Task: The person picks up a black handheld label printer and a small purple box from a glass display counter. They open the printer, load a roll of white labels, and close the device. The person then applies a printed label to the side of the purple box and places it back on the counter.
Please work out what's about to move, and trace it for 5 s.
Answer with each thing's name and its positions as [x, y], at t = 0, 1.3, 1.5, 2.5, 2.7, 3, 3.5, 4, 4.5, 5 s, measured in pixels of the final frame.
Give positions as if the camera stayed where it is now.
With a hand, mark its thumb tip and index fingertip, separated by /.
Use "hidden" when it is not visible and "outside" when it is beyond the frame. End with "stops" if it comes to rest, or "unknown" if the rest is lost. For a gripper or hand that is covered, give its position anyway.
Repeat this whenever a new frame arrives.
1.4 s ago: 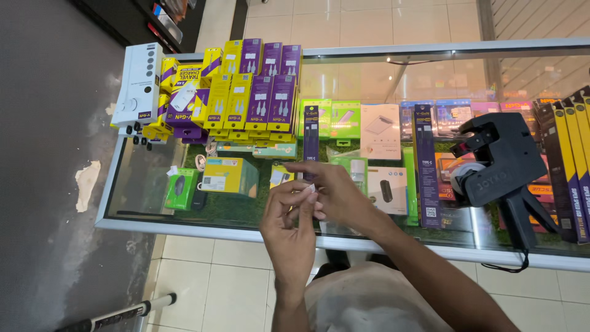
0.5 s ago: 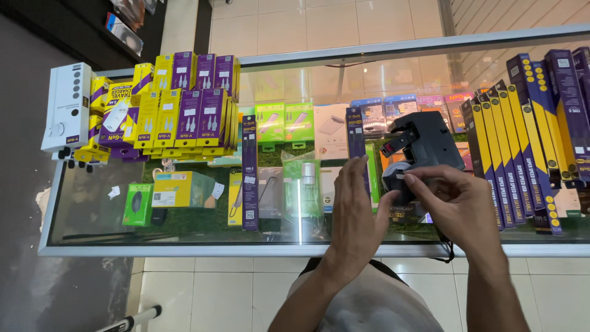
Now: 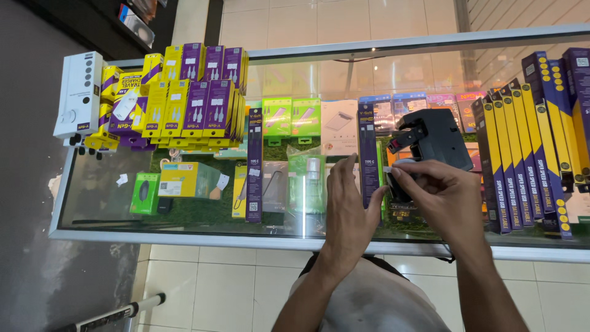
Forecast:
black handheld label gun: [437, 148] [437, 148] [437, 148] [437, 148] [437, 148] [437, 148] [432, 157] [422, 175] [418, 179] [432, 171]
slim purple cable box: [368, 155] [313, 164] [314, 163] [322, 166] [323, 164] [319, 153] [268, 156] [263, 164] stops
small white price label: [388, 170] [326, 170] [326, 169] [328, 169] [327, 166] [321, 158] [269, 155] stops
left hand: [384, 186]/[354, 154] [336, 196]/[317, 167] [337, 195]/[318, 166] [337, 196]/[315, 165] [338, 198]/[327, 169] [327, 185]/[312, 157] [281, 177]/[256, 163] [387, 185]/[344, 138] [423, 177]/[364, 124] [407, 168]/[352, 123]
right hand: [394, 173]/[394, 167] [329, 169]/[330, 170] [331, 167]/[331, 170] [334, 163]/[335, 154] [335, 164]/[335, 152] [370, 188]/[373, 167] [416, 215]/[468, 164] [423, 218]/[419, 199] [395, 218]/[398, 236] [413, 211]/[400, 219]

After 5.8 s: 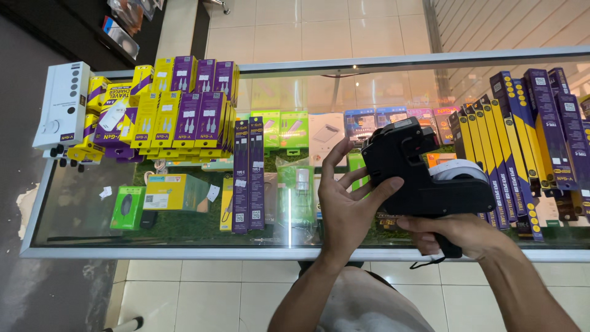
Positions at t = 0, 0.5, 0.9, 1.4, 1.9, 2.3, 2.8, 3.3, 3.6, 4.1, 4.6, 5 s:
black handheld label gun: [417, 180] [448, 196] [472, 228] [475, 230] [471, 229] [463, 225] [458, 229] [457, 227] [460, 224] [461, 225] [429, 196] [396, 172]
small white price label: hidden [382, 174] [400, 229] [404, 235] [412, 236] [407, 233] [403, 233] [407, 232] [413, 232] [419, 236] [353, 195] [348, 198]
left hand: [395, 181]/[350, 140] [383, 195]/[364, 162] [398, 230]/[395, 220] [402, 238]/[402, 238] [406, 239]/[407, 241] [403, 237]/[404, 241] [394, 242]/[406, 240] [402, 241]/[406, 241] [411, 245]/[413, 242] [420, 277]/[409, 235] [356, 204]/[349, 199] [353, 205]/[336, 194]
right hand: [399, 226]/[411, 231] [433, 260]/[434, 255] [436, 282]/[420, 262] [436, 291]/[423, 277] [444, 293]/[431, 276] [440, 294]/[428, 282] [434, 297]/[429, 287] [433, 296]/[423, 286] [438, 293]/[429, 288] [441, 294]/[427, 288] [420, 234]/[420, 209] [403, 210]/[418, 196]

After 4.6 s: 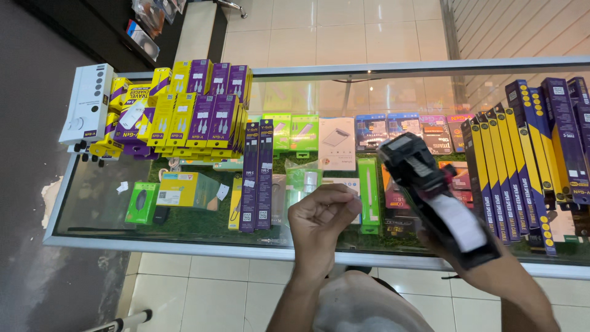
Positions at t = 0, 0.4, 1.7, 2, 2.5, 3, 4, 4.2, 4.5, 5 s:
black handheld label gun: [435, 201] [404, 176] stops
slim purple cable box: [477, 175] [477, 175] [477, 175] [477, 175] [481, 165] [480, 162] [380, 158] [322, 164] [307, 169] [302, 180]
small white price label: [356, 196] [350, 200] [457, 242] hidden hidden hidden [440, 178] [383, 184] [315, 184] [303, 180]
left hand: [359, 205]/[352, 200] [356, 206]/[340, 194] [457, 236]/[439, 176] [498, 217]/[491, 181] [511, 202]/[476, 142] [487, 205]/[476, 170] [394, 202]/[338, 156] [340, 199]/[288, 166] [324, 199]/[279, 170] [319, 200]/[292, 176]
right hand: [424, 240]/[426, 214] [409, 215]/[425, 202] [452, 240]/[446, 245] [531, 206]/[529, 206] [534, 203]/[545, 181] [502, 202]/[550, 174] [438, 185]/[439, 178] [385, 185]/[383, 184] [327, 181]/[325, 176] [309, 176]/[313, 174]

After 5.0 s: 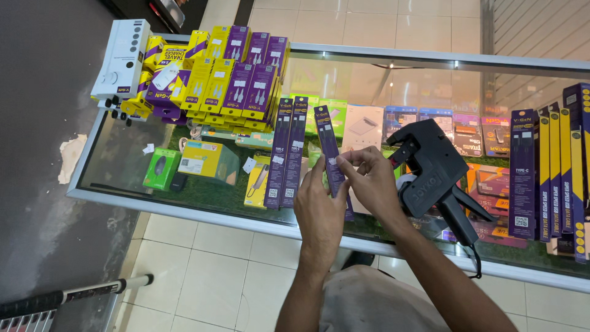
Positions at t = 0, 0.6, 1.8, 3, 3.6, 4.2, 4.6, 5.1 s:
black handheld label gun: [433, 169] [433, 169] [443, 171] [495, 201] [503, 203] [488, 197] [492, 197] [521, 216]
left hand: [347, 183]/[322, 156] [346, 182]/[331, 162] [468, 223]/[403, 148] [483, 198]/[452, 142] [496, 221]/[479, 173] [450, 188]/[415, 147] [454, 190]/[420, 147] [469, 200]/[455, 155]
right hand: [338, 159]/[342, 157] [338, 164]/[342, 161] [474, 199]/[484, 176] [457, 242]/[453, 247] [484, 257]/[479, 269] [450, 227]/[482, 258] [451, 229]/[483, 261] [494, 266]/[484, 273]

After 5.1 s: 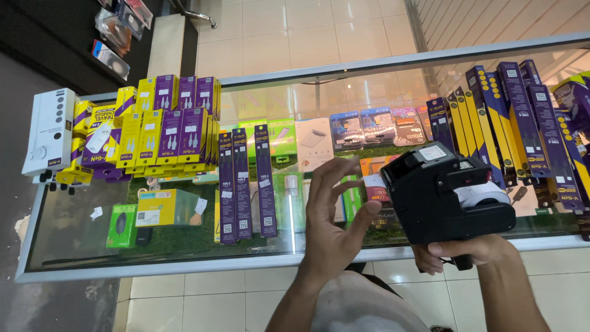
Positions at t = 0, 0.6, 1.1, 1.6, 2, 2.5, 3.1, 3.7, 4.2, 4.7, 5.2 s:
black handheld label gun: [442, 198] [439, 205] [438, 208] [436, 204] [433, 200] [438, 200] [436, 204] [434, 206] [434, 207] [386, 178] [336, 166]
small white price label: [372, 181] [378, 196] [381, 201] [377, 193] [378, 192] [378, 197] [372, 204] [373, 203] [350, 197] [327, 192] [382, 214]
left hand: [375, 201]/[357, 162] [377, 200]/[376, 193] [382, 206]/[379, 198] [375, 199]/[377, 192] [377, 195]/[377, 189] [388, 208]/[381, 193] [378, 206]/[378, 198] [374, 206]/[376, 199] [376, 204]/[374, 199] [313, 188]/[316, 178] [379, 193]/[380, 174]
right hand: [430, 250]/[427, 258] [429, 256]/[419, 258] [428, 259]/[423, 262] [425, 255]/[428, 264] [422, 253]/[421, 260] [430, 256]/[417, 256] [426, 256]/[420, 258] [424, 258]/[420, 261] [423, 260]/[408, 254] [388, 223]/[392, 203] [356, 224]/[358, 202]

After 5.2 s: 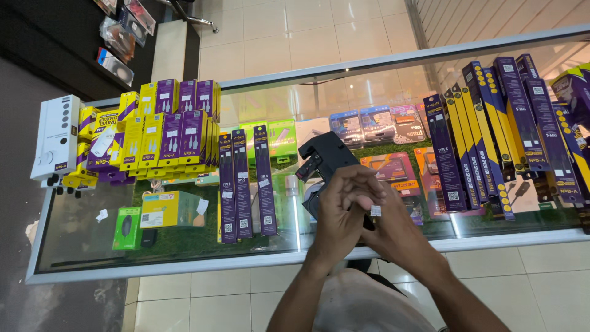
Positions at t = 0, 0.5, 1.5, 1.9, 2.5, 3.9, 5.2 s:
black handheld label gun: [330, 164] [357, 169] [357, 169] [357, 169] [357, 169] [357, 169] [357, 145]
slim purple cable box: [445, 153] [445, 153] [409, 153] [406, 158] [406, 160] [264, 169] [259, 179]
small white price label: [375, 210] [402, 210] [434, 159] [408, 160] [408, 161] [268, 179] [257, 185]
left hand: [372, 189]/[373, 171] [398, 188]/[393, 167] [419, 208]/[430, 186] [421, 209]/[423, 189] [422, 214]/[423, 187] [232, 193]/[222, 179] [363, 182]/[325, 145]
right hand: [353, 221]/[355, 200] [406, 209]/[392, 203] [439, 161]/[443, 161] [413, 157]/[415, 157] [416, 160]/[427, 153] [261, 197]/[271, 166] [384, 179]/[400, 154]

